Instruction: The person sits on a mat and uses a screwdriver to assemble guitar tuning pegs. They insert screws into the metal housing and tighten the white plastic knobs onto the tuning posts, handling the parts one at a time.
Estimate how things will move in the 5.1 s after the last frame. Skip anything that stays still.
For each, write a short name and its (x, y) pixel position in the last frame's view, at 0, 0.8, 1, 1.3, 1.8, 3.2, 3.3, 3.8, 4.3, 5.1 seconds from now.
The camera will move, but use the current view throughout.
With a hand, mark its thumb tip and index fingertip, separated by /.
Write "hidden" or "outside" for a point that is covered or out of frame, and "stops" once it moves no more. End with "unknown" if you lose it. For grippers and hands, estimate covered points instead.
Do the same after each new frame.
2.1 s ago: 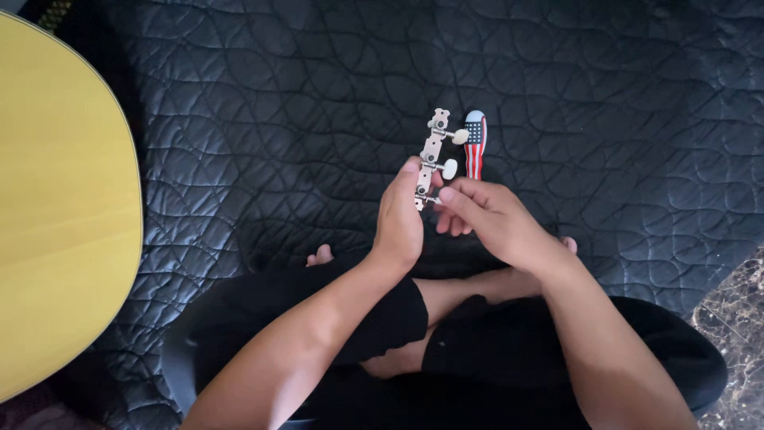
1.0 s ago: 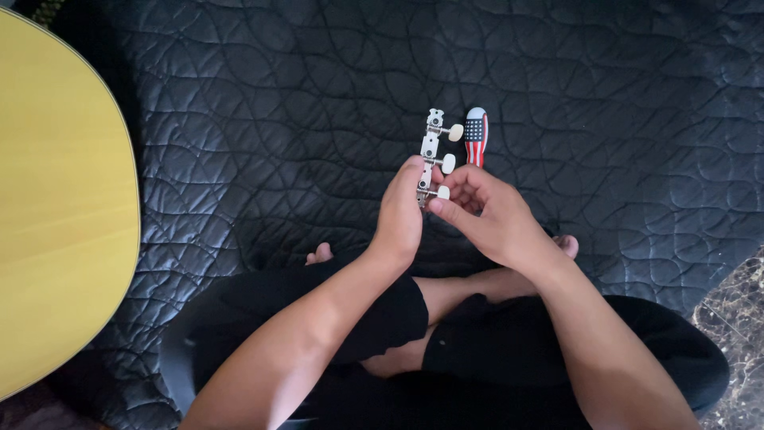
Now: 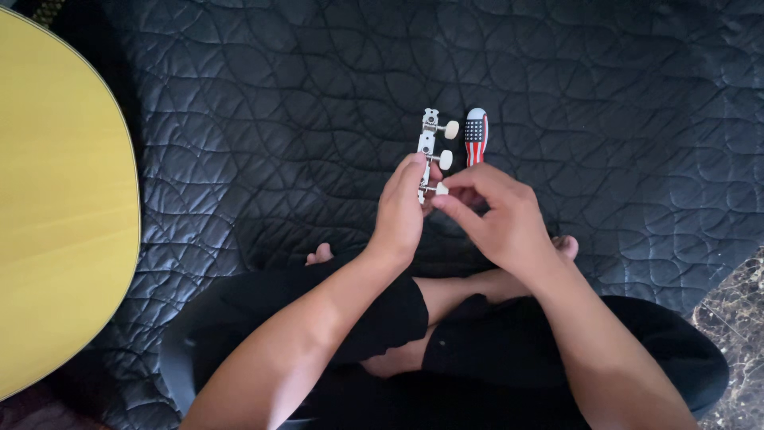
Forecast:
metal tuning peg strip with three white knobs: (427, 154) (432, 153) (434, 154) (434, 154) (441, 156) (431, 140) (433, 137) (437, 141) (453, 138) (437, 159)
left hand: (423, 161)/(442, 177) (428, 162)/(447, 178) (428, 166)/(454, 172) (431, 169)/(455, 172) (434, 171)/(456, 177) (438, 160)/(451, 158) (437, 168)/(452, 152) (448, 173)/(460, 177) (449, 171)/(468, 166) (433, 180)/(446, 182)
right hand: (435, 202)/(442, 188) (442, 188)/(442, 196) (448, 185)/(448, 193) (444, 184)/(444, 193) (456, 177)/(450, 196) (442, 187)/(458, 157) (451, 179)/(465, 153) (466, 175)/(474, 141) (472, 171)/(474, 157) (448, 184)/(456, 169)

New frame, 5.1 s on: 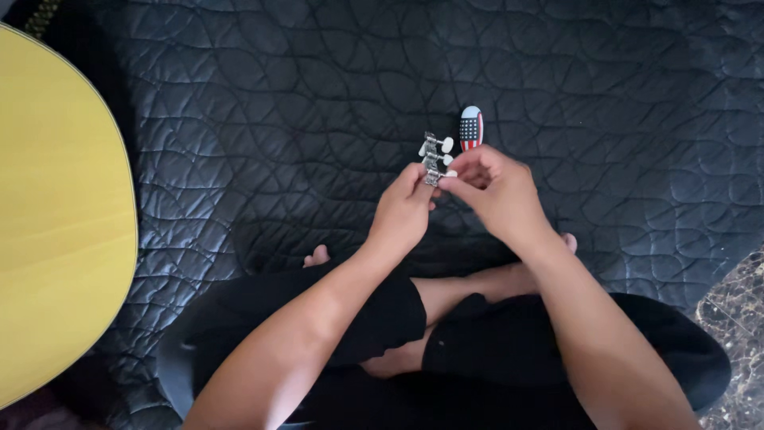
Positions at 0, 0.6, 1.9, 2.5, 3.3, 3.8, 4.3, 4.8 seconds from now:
metal tuning peg strip with three white knobs: (431, 159) (437, 168) (444, 183) (446, 184) (434, 148) (437, 151) (443, 152) (435, 146)
left hand: (428, 180)/(440, 182) (431, 175)/(441, 185) (436, 185)/(436, 189) (439, 175)/(442, 184) (444, 158)/(447, 167) (446, 163)/(447, 174) (453, 167)/(455, 177) (442, 162)/(447, 170)
right hand: (442, 184)/(450, 168) (441, 178)/(436, 157) (447, 189)/(440, 176) (446, 194)/(439, 178) (451, 183)/(448, 166) (464, 182)/(454, 179) (464, 185)/(455, 180) (486, 179)/(475, 141)

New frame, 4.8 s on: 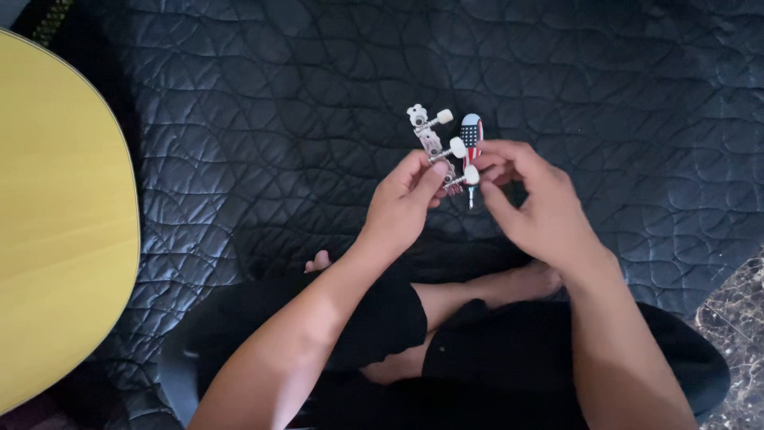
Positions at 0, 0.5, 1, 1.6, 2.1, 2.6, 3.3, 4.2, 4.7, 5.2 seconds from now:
metal tuning peg strip with three white knobs: (434, 152) (446, 141) (460, 142) (434, 129) (436, 183) (369, 201) (381, 214) (397, 231) (408, 237) (407, 242)
screwdriver with American flag handle: (472, 155) (472, 155) (472, 155) (477, 157) (479, 168) (470, 185) (426, 309) (416, 336) (425, 338) (432, 326)
left hand: (442, 168)/(447, 176) (456, 188)/(450, 162) (455, 189)/(460, 161) (434, 176)/(440, 148) (423, 228)/(429, 203) (372, 237)/(371, 218) (379, 247)/(377, 226) (393, 261)/(387, 238) (401, 265)/(396, 241) (399, 268)/(395, 247)
right hand: (485, 185)/(474, 148) (470, 185)/(465, 172) (468, 185)/(464, 178) (486, 182)/(463, 153) (493, 162)/(499, 159) (477, 198)/(487, 187) (432, 319)/(447, 284) (423, 341)/(426, 321) (432, 341)/(439, 320) (443, 334)/(454, 315)

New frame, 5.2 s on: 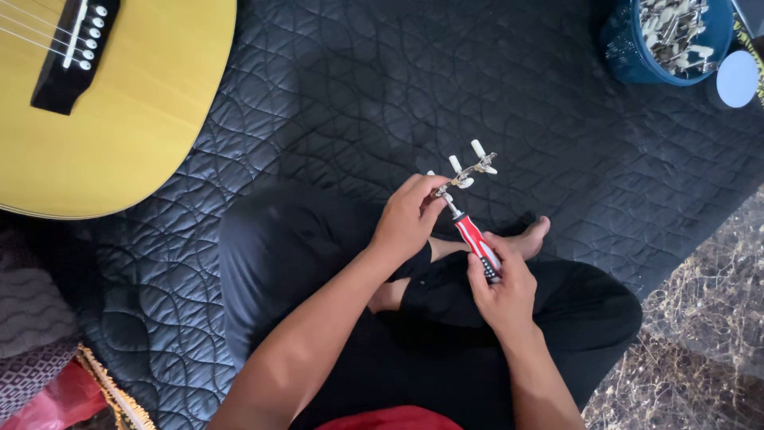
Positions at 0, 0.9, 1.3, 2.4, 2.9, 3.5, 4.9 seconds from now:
metal tuning peg strip with three white knobs: (458, 179) (454, 179) (451, 177) (456, 181) (447, 169) (453, 175) (439, 172)
screwdriver with American flag handle: (473, 238) (472, 235) (468, 236) (469, 230) (464, 232) (474, 228) (449, 220)
left hand: (445, 201)/(448, 181) (441, 199)/(444, 182) (440, 196)/(444, 180) (442, 195)/(449, 179) (435, 190)/(439, 173) (441, 192)/(446, 175) (423, 191)/(427, 174)
right hand: (472, 256)/(487, 237) (465, 251)/(490, 232) (461, 255)/(490, 237) (502, 243)/(489, 230) (457, 254)/(486, 233) (484, 243)/(495, 224) (442, 222)/(450, 207)

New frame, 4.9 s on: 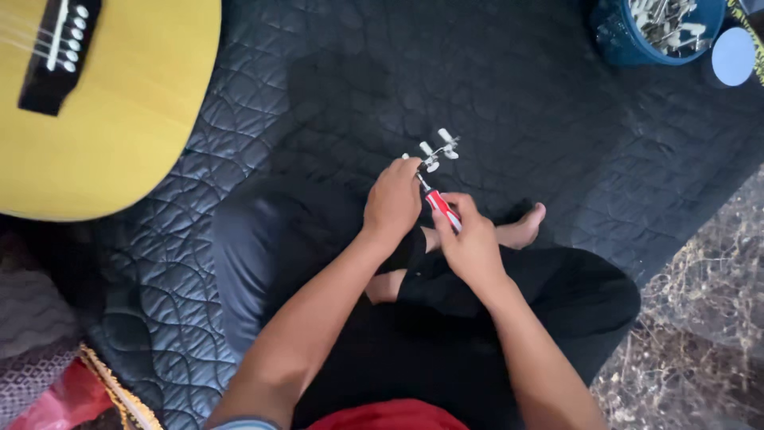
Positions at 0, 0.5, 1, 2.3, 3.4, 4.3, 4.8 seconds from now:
screwdriver with American flag handle: (441, 207) (440, 190) (431, 194) (430, 192) (428, 188) (448, 182) (448, 183)
left hand: (415, 179)/(418, 162) (417, 172)/(418, 173) (415, 175)/(419, 170) (408, 170)/(418, 168) (410, 167)/(418, 162) (419, 166)/(418, 163) (420, 162)/(420, 161)
right hand: (434, 209)/(442, 194) (438, 201)/(441, 183) (428, 203)/(432, 191) (425, 198)/(432, 192) (422, 188)/(425, 181) (446, 192)/(452, 172) (446, 193)/(450, 173)

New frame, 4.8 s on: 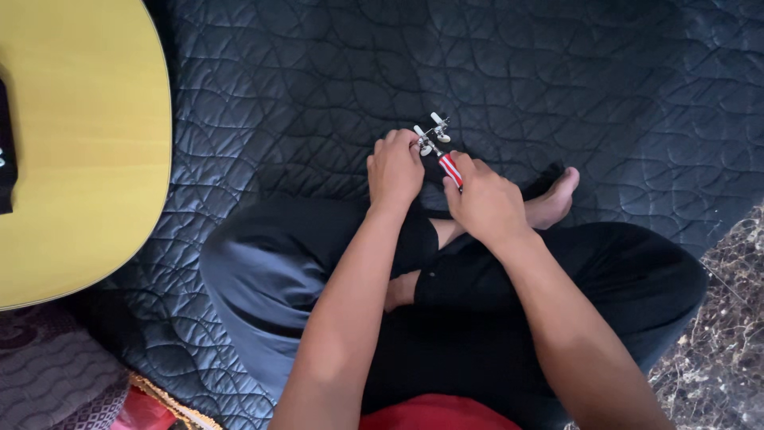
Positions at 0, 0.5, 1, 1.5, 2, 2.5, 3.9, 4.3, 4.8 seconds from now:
metal tuning peg strip with three white knobs: (424, 141) (422, 140) (422, 135) (433, 111) (425, 110) (422, 117) (414, 113) (416, 113) (406, 112)
screwdriver with American flag handle: (451, 171) (448, 170) (451, 166) (462, 157) (458, 161) (458, 165) (470, 152) (469, 151) (452, 160)
left hand: (417, 149)/(418, 146) (413, 147)/(416, 145) (413, 144)/(418, 141) (420, 126)/(428, 111) (415, 125)/(420, 112) (416, 128)/(422, 120) (423, 118)/(418, 100) (427, 118)/(422, 102) (404, 129)/(402, 122)
right hand: (450, 184)/(453, 157) (448, 184)/(448, 155) (446, 171)/(450, 151) (460, 159)/(462, 141) (446, 170)/(457, 143) (445, 165)/(452, 143) (458, 154)/(469, 125) (456, 154)/(469, 124) (446, 174)/(451, 142)

